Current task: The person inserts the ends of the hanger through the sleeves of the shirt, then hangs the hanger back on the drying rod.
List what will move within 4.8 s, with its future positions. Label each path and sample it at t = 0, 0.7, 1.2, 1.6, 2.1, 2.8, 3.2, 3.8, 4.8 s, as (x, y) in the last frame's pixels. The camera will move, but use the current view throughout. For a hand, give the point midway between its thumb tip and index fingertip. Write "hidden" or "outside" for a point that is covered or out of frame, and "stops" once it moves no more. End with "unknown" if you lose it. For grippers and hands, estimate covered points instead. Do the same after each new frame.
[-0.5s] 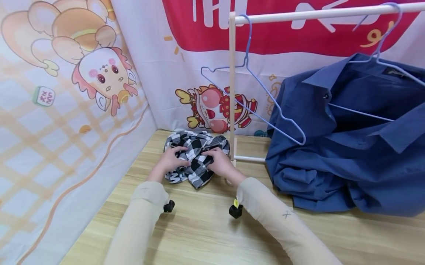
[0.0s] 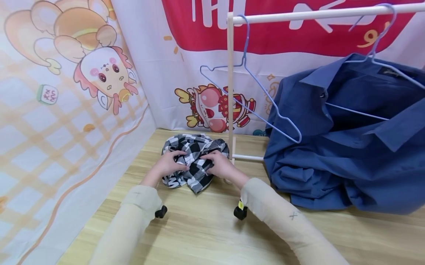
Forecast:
black and white plaid shirt: (194, 160) (191, 163) (193, 163) (195, 162) (195, 162) (195, 159) (197, 159) (205, 167) (234, 181)
left hand: (185, 160) (165, 148) (180, 152) (192, 162) (190, 164) (188, 161) (190, 159) (199, 168) (228, 185)
right hand: (201, 164) (204, 163) (200, 168) (200, 169) (201, 165) (201, 161) (204, 158) (214, 166) (247, 183)

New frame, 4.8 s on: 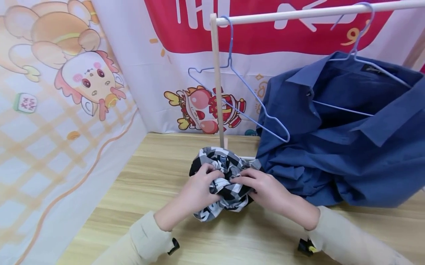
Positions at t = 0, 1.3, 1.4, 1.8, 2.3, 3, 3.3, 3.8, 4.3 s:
black and white plaid shirt: (226, 183) (252, 203) (252, 204) (250, 207) (250, 207) (249, 206) (249, 206) (250, 202) (254, 192)
left hand: (220, 187) (246, 213) (245, 213) (237, 204) (221, 185) (218, 177) (214, 177) (210, 168) (207, 158)
right hand: (238, 185) (266, 213) (267, 213) (269, 213) (277, 202) (281, 185) (282, 188) (294, 184) (314, 174)

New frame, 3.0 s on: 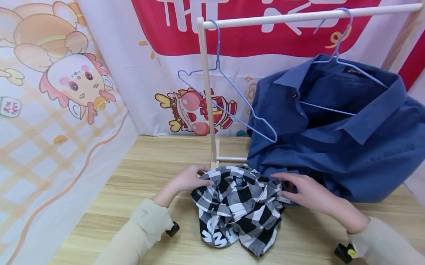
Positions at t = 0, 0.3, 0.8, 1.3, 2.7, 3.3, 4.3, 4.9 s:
black and white plaid shirt: (240, 205) (240, 206) (241, 201) (243, 192) (240, 209) (238, 207) (249, 189) (259, 186)
left hand: (209, 178) (206, 178) (201, 169) (198, 159) (197, 197) (198, 197) (205, 164) (210, 161)
right hand: (271, 184) (271, 187) (283, 183) (300, 172) (266, 193) unknown

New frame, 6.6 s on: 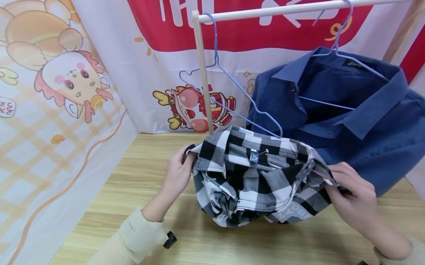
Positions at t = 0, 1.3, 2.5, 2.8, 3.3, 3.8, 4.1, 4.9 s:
black and white plaid shirt: (258, 179) (257, 205) (256, 216) (255, 211) (257, 201) (256, 197) stops
left hand: (194, 149) (210, 169) (234, 195) (227, 179) (209, 167) (209, 169) (212, 169) (201, 154)
right hand: (318, 176) (330, 180) (286, 205) (294, 197) (304, 168) (301, 168) (296, 167) (294, 165)

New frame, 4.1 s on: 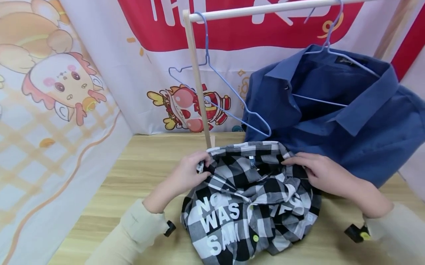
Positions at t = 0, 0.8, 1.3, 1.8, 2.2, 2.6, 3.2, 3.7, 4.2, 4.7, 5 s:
black and white plaid shirt: (250, 199) (249, 196) (250, 199) (250, 200) (251, 197) (252, 200) (252, 198) (252, 200) (249, 202) (249, 212) (249, 211)
left hand: (207, 169) (196, 154) (199, 157) (204, 161) (203, 157) (203, 159) (198, 157) (195, 155) (187, 166) (204, 182) (209, 191)
right hand: (291, 165) (288, 163) (288, 163) (288, 172) (291, 164) (289, 168) (295, 158) (305, 163) (302, 159) (297, 186) (301, 191)

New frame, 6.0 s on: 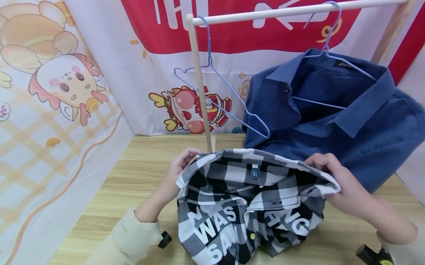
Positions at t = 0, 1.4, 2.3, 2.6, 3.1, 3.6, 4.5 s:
left hand: (198, 159) (183, 154) (193, 159) (195, 160) (196, 162) (197, 163) (199, 165)
right hand: (307, 171) (303, 165) (302, 164) (295, 150) (269, 118) (242, 112) (230, 115)

